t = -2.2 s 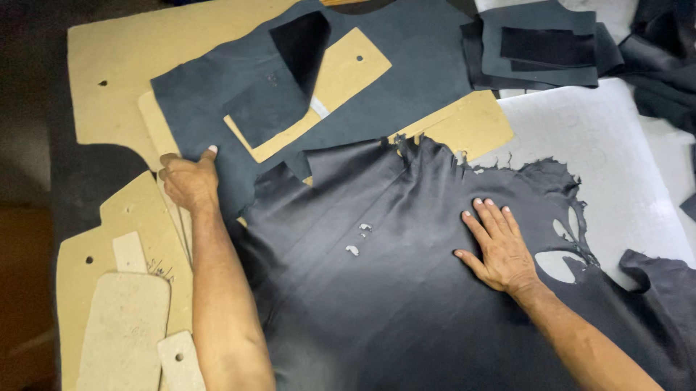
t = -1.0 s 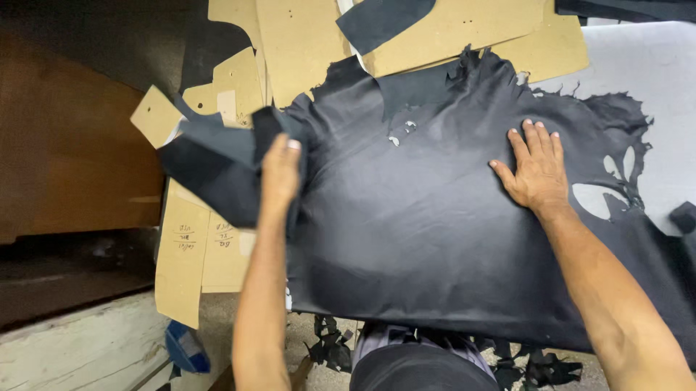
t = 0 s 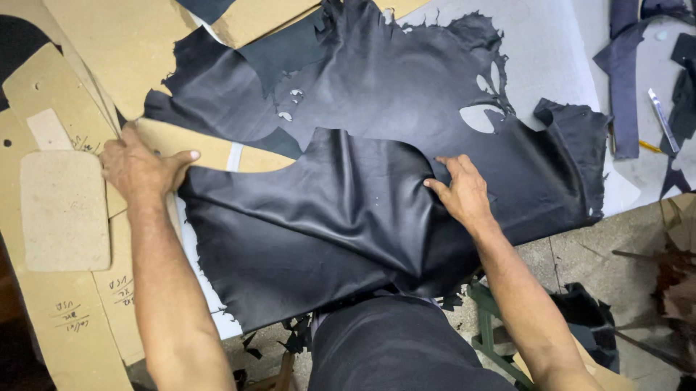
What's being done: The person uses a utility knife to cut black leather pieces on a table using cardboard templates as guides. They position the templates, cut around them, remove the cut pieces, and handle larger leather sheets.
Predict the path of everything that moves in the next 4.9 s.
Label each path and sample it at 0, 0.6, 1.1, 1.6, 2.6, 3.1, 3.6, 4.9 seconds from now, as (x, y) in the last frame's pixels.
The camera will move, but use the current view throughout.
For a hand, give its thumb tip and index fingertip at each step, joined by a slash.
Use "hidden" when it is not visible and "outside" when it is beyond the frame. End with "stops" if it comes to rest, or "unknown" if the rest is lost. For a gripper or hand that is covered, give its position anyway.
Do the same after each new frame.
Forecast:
cut black leather panel: (321, 223) (317, 218) (355, 250) (222, 140) (196, 168) (196, 168) (196, 168) hidden
long taped cardboard template: (215, 153) (84, 68) (84, 68) (84, 68) (84, 68) hidden hidden hidden
left hand: (199, 145)/(133, 114) (110, 136)/(40, 125) (289, 272)/(272, 271) (130, 213)/(88, 199) (205, 281)/(158, 266) (348, 356)/(333, 339) outside outside
right hand: (423, 181)/(438, 154) (425, 172)/(442, 153) (465, 222)/(461, 217) unknown

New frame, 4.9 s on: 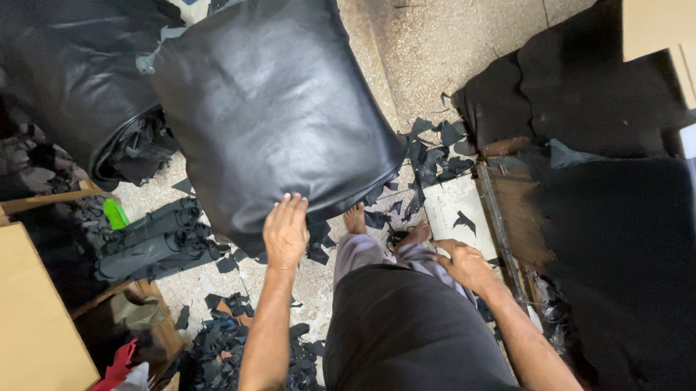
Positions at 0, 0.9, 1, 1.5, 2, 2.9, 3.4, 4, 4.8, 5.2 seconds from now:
ragged black leather hide: (277, 114) (467, 240) (486, 249) (484, 295) (483, 273) (444, 260) (446, 260) (458, 245) outside outside
black hide with grey patch: hidden (277, 129) (277, 129) (291, 115) (290, 119) (295, 115) (293, 124) (293, 124) hidden hidden
left hand: (302, 206)/(305, 192) (425, 265)/(425, 250) (381, 231)/(375, 218) (297, 127)/(293, 126) (326, 203)/(325, 183) (305, 117)/(298, 131) (361, 222)/(351, 186) (470, 245)/(483, 241) outside outside
right hand: (428, 253)/(429, 237) (581, 290)/(581, 279) (569, 304)/(573, 293) (505, 322)/(500, 297) (489, 314)/(500, 312) (480, 314)/(479, 301) (475, 312)/(478, 298) (526, 287)/(534, 277) outside outside

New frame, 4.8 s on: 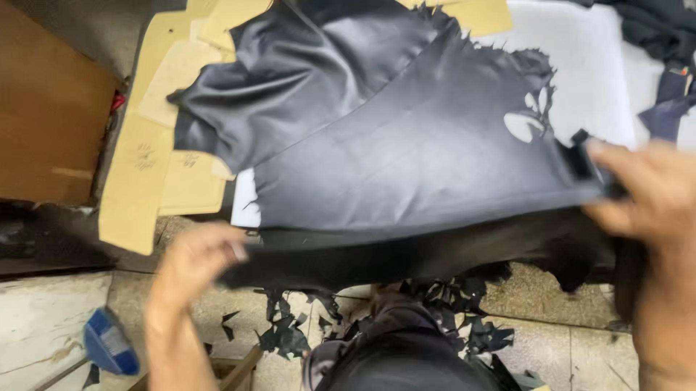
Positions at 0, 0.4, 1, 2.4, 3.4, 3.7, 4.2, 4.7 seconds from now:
large black hide with holes: (424, 152) (424, 152) (424, 152) (424, 152) (424, 152) (454, 139) (629, 125) (289, 334)
ragged black leather hide: (424, 244) (394, 160) (388, 175) (420, 189) (683, 323) (604, 327) (539, 308) (476, 276)
left hand: (238, 253)/(241, 245) (321, 194)/(295, 164) (176, 121)/(165, 101) (343, 222)/(347, 212) (365, 260)/(379, 231) (362, 237)/(361, 231) (489, 259)/(483, 248) outside
right hand: (578, 190)/(597, 150) (432, 203)/(448, 169) (457, 208)/(473, 185) (420, 195)/(421, 194) outside (685, 360)/(685, 358) (581, 307)/(576, 303) (454, 287)/(451, 282)

